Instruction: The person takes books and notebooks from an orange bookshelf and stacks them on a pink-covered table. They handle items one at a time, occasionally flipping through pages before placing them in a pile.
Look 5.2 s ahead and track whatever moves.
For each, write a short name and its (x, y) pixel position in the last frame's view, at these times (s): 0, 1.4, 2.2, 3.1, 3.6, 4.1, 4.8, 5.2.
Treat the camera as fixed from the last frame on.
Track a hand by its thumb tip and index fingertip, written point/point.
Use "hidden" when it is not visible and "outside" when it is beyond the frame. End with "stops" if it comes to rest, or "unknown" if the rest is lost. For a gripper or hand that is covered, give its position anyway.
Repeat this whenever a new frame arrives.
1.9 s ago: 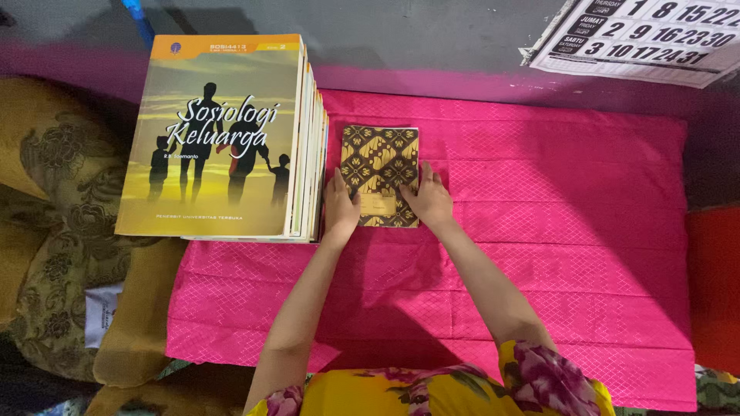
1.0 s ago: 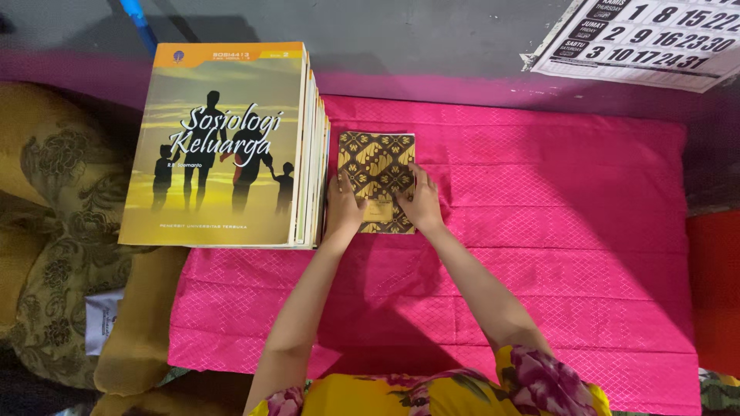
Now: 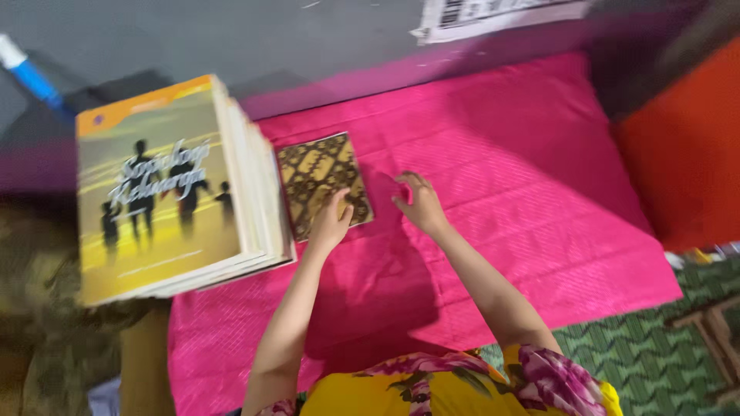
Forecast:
stack of blue floral notebooks: hidden outside outside outside outside outside outside (731, 262)
left hand: (351, 207)/(345, 189) outside outside outside outside outside/(725, 152) outside/(721, 215) (680, 274)/(649, 262)
right hand: (394, 198)/(397, 177) outside outside outside outside outside outside (723, 237)/(700, 221)

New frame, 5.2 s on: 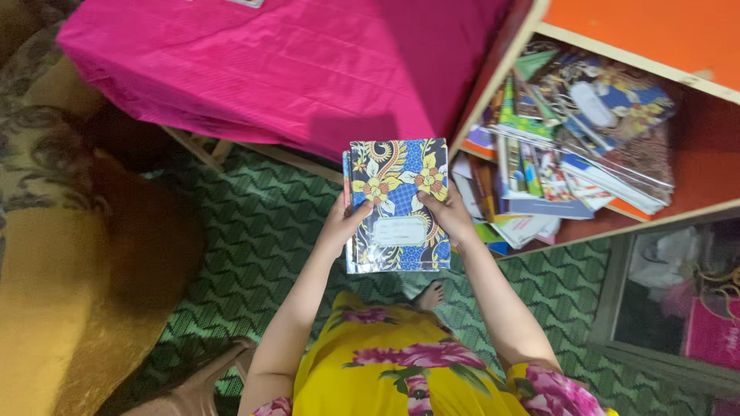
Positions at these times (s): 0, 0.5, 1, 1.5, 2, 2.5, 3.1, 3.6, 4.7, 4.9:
stack of blue floral notebooks: (398, 206) (321, 192) (296, 114) (261, 5) outside outside (281, 1) (293, 8) (303, 9) (294, 7)
left hand: (370, 204)/(366, 189) (298, 198)/(290, 182) (273, 126)/(264, 115) (240, 24)/(231, 6) outside outside (264, 6)/outside (282, 22)/(282, 13) (284, 20)/(287, 13) (273, 28)/(273, 21)
right hand: (420, 193)/(423, 179) (342, 175)/(342, 162) (319, 98)/(320, 86) (294, 15)/(299, 1) (282, 1)/outside (296, 20)/(305, 12) (313, 34)/(318, 29) (316, 33)/(317, 27) (325, 28)/(324, 21) (316, 28)/(317, 25)

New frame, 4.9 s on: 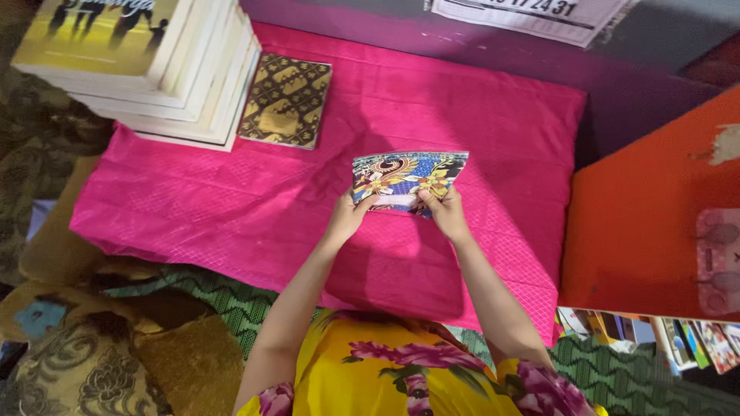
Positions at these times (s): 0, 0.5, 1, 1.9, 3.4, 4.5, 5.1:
stack of blue floral notebooks: (406, 183) (353, 172) (329, 133) (318, 137) (315, 133) (310, 131) (282, 116)
left hand: (376, 196)/(372, 186) (315, 185)/(302, 166) (280, 125)/(258, 97) (292, 128)/(279, 99) (297, 140)/(277, 108) (293, 141)/(280, 105) (354, 196)/(358, 186)
right hand: (421, 190)/(421, 186) (358, 173)/(361, 159) (324, 122)/(336, 113) (317, 126)/(334, 118) (313, 135)/(334, 109) (310, 139)/(324, 112) (414, 222)/(422, 211)

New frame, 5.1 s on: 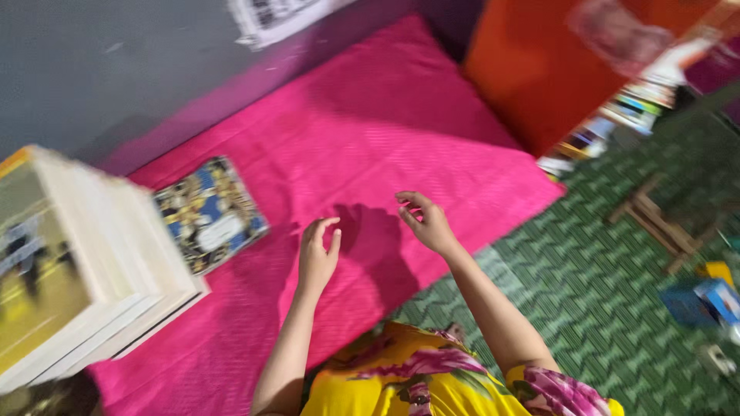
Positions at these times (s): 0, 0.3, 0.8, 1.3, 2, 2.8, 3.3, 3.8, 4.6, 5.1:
stack of blue floral notebooks: hidden hidden hidden (647, 28) (647, 28) (611, 41) (645, 40) (629, 89) (545, 180) (490, 233)
left hand: (339, 231)/(336, 220) (467, 234)/(465, 222) (638, 208)/(636, 192) (665, 110)/(663, 88) (585, 53)/(572, 50) (554, 56)/(539, 54) (606, 78)/(571, 66) (607, 107)/(588, 106) (522, 198)/(510, 196) (475, 248)/(459, 247)
right hand: (401, 209)/(398, 195) (531, 217)/(528, 206) (680, 204)/(675, 194) (696, 131)/(690, 125) (657, 24)/(654, 19) (606, 38)/(601, 22) (638, 44)/(618, 26) (604, 102)/(588, 90) (525, 170)/(517, 160) (477, 215)/(466, 207)

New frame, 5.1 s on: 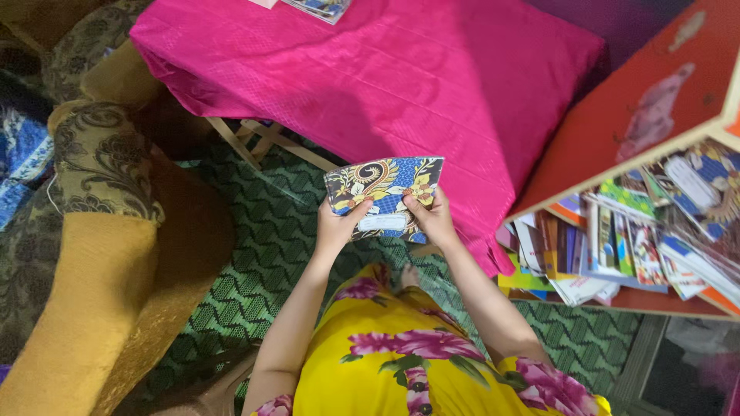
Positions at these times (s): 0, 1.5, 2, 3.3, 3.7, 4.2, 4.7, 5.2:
stack of blue floral notebooks: (384, 196) (358, 45) (374, 54) (398, 71) (401, 72) (373, 63) (339, 59) (338, 21)
left hand: (369, 202)/(362, 188) (329, 20)/(332, 12) (340, 35)/(345, 28) (367, 39)/(371, 34) (370, 45)/(374, 39) (339, 39)/(340, 32) (297, 35)/(295, 27) outside
right hand: (408, 197)/(411, 185) (368, 42)/(370, 38) (374, 53)/(376, 49) (399, 65)/(402, 62) (399, 66)/(398, 63) (372, 66)/(379, 57) (335, 45)/(346, 34) (339, 5)/outside

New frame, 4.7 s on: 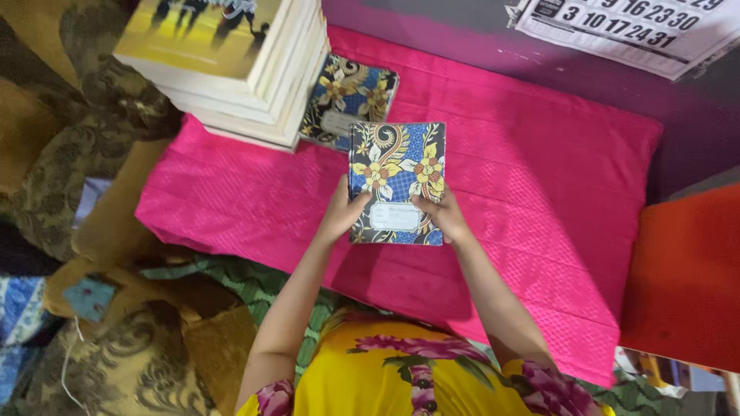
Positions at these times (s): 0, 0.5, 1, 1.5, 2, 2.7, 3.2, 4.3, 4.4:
stack of blue floral notebooks: (397, 183) (387, 140) (373, 126) (368, 131) (366, 130) (363, 123) (333, 127) (333, 127) hidden
left hand: (368, 192)/(361, 179) (343, 142)/(322, 109) (366, 162)/(362, 124) (346, 172)/(354, 130) (352, 171)/(358, 138) (352, 170)/(357, 135) (394, 197)/(403, 188) outside outside
right hand: (415, 199)/(420, 178) (404, 145)/(407, 133) (384, 124)/(388, 112) (387, 137)/(404, 122) (385, 134)/(398, 114) (376, 157)/(391, 140) (487, 239)/(495, 228) outside outside

